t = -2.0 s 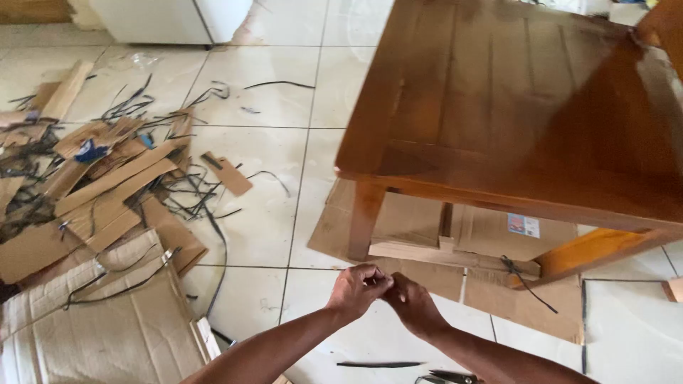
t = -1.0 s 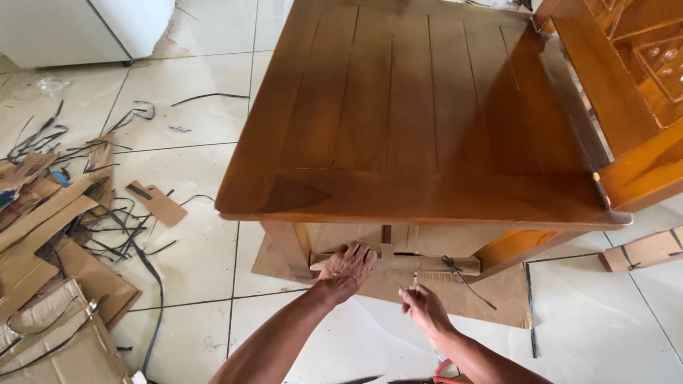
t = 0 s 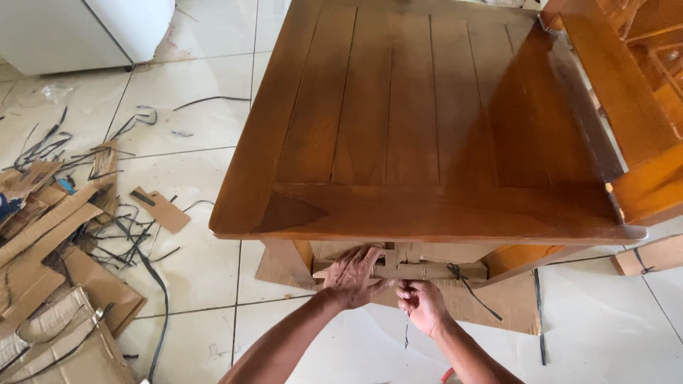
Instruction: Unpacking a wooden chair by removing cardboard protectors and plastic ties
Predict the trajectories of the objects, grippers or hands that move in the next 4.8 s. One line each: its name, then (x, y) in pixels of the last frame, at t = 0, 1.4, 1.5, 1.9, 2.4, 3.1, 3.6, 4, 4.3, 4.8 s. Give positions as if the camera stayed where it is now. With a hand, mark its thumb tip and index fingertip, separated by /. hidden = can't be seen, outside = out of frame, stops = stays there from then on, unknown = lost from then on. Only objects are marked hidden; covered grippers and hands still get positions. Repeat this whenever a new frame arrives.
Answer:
short black plastic tie: (408, 309) (405, 282) (405, 283) (399, 274) (408, 263) (404, 261) (406, 261) (401, 265) stops
left hand: (393, 281)/(380, 250) (403, 273)/(404, 267) (402, 272)/(404, 271) (402, 269)/(403, 271) (406, 271)/(397, 267) (401, 270)/(398, 267) (396, 254)/(392, 257) (394, 248)/(393, 248) (401, 250)/(398, 249) (396, 251)/(393, 255)
right hand: (406, 283)/(400, 283) (421, 289)/(406, 290) (410, 295)/(405, 286) (401, 280)/(399, 275) (412, 272)/(419, 273) (409, 271)/(403, 281) (414, 276)/(409, 274) (412, 296)/(412, 297) (412, 289)/(407, 288) (413, 287)/(410, 295)

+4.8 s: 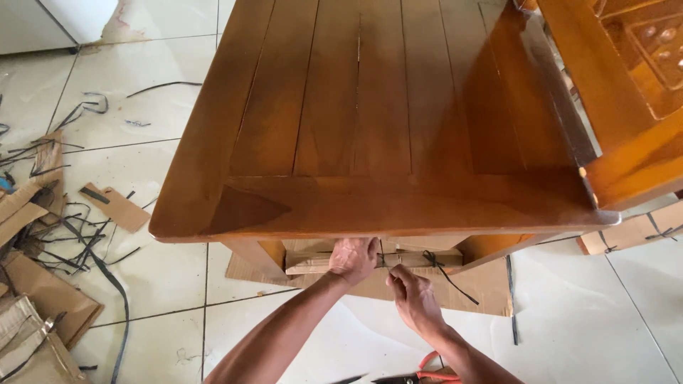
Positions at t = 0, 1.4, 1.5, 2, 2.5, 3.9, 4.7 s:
left hand: (375, 240)/(372, 244) (381, 254)/(378, 253) (381, 255)/(375, 254) (379, 256)/(376, 252) (380, 253)/(375, 254) (381, 259)/(377, 258) (375, 258)/(373, 255)
right hand: (392, 276)/(390, 283) (387, 257)/(388, 260) (388, 256)/(389, 260) (387, 256)/(389, 256) (387, 255)/(389, 257) (385, 260)/(382, 264) (392, 275)/(394, 274)

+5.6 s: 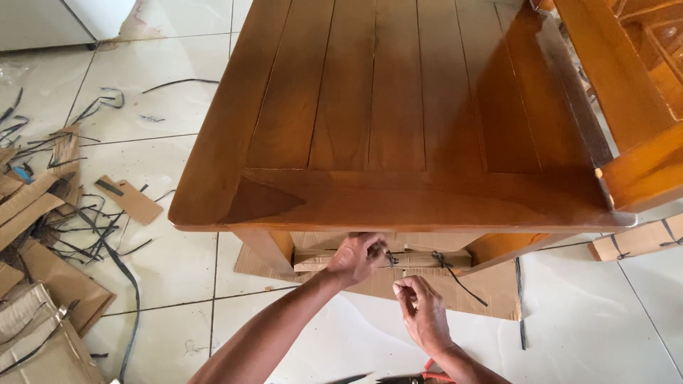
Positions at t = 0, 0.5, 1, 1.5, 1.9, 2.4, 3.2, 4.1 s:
left hand: (382, 250)/(382, 249) (385, 253)/(381, 252) (383, 256)/(382, 252) (364, 267)/(366, 252) (336, 267)/(342, 253) (338, 264)/(341, 255) (337, 267)/(344, 251) (241, 328)/(249, 316)
right hand: (395, 293)/(399, 290) (408, 269)/(404, 266) (406, 265)/(405, 259) (385, 308)/(383, 302) (369, 326)/(367, 325) (365, 295)/(359, 290) (342, 264)/(349, 261) (350, 295)/(345, 260)

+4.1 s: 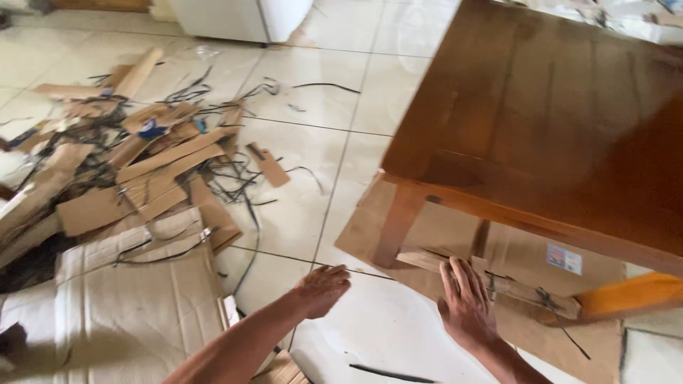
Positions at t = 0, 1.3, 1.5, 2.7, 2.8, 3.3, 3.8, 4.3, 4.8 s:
long black plastic strap: (257, 233) (271, 253) (302, 268) (290, 317) (291, 320) (275, 328) (341, 317) (352, 338) (398, 366)
left hand: (332, 294)/(340, 286) (280, 281)/(287, 272) (302, 277)/(311, 272) (258, 270)/(266, 273) (262, 268)/(270, 269) (304, 295)/(301, 301) (350, 356)/(360, 363) (348, 337)/(350, 325) (338, 311)/(329, 314)
right hand: (438, 299)/(443, 264) (368, 355)/(355, 337) (357, 355)/(348, 331) (334, 368)/(341, 374) (335, 379)/(348, 382) (340, 368)/(346, 374) (343, 308)/(338, 306) (358, 342)/(359, 353) (451, 380)/(441, 382)

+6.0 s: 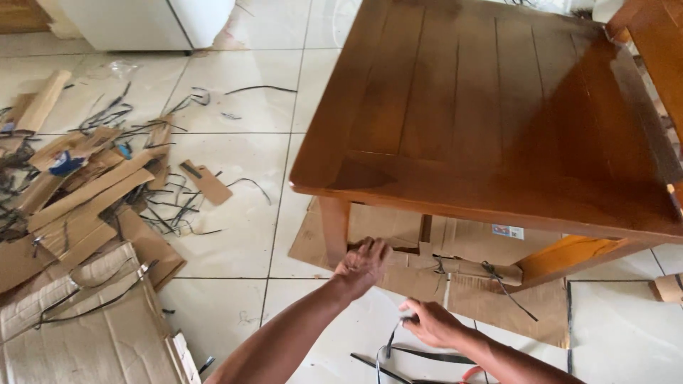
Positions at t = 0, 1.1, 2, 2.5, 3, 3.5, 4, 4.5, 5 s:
long black plastic strap: (393, 339) (388, 345) (427, 339) (415, 332) (394, 350) (396, 350) (396, 352) (394, 349) (387, 347)
left hand: (370, 265)/(383, 245) (374, 268)/(379, 251) (366, 266)/(378, 249) (374, 268)/(378, 252) (379, 266)/(379, 251) (387, 247)/(379, 248) (386, 249)/(375, 239) (388, 241)/(386, 248) (381, 261)/(380, 264)
right hand: (404, 326)/(403, 313) (382, 334)/(387, 322) (393, 291)/(390, 322) (380, 282)/(373, 312) (371, 268)/(375, 297) (372, 277)/(374, 298) (378, 275)/(379, 298) (379, 277)/(380, 288) (378, 284)/(376, 285)

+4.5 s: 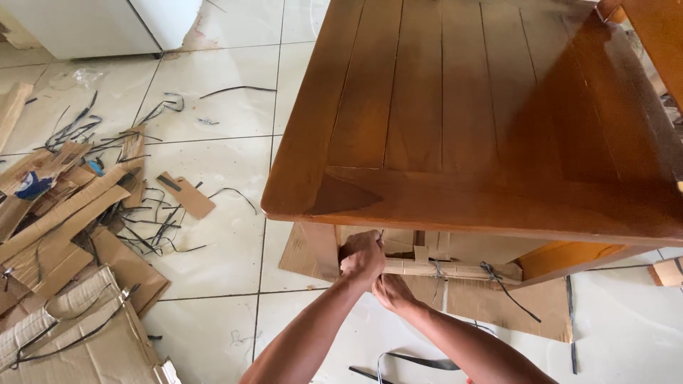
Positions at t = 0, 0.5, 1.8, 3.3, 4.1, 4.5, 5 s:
long black plastic strap: (394, 354) (386, 356) (371, 286) (370, 289) (376, 293) (367, 302) (369, 300)
left hand: (379, 244)/(378, 250) (373, 268)/(373, 270) (370, 299)/(369, 288) (368, 298)/(372, 314) (369, 296)/(374, 304) (367, 289)/(373, 305) (365, 302)/(369, 310)
right hand: (373, 280)/(376, 290) (373, 289)/(371, 290) (376, 274)/(378, 273) outside (374, 283)/(382, 292) (372, 383)/outside (388, 326)/(395, 330)

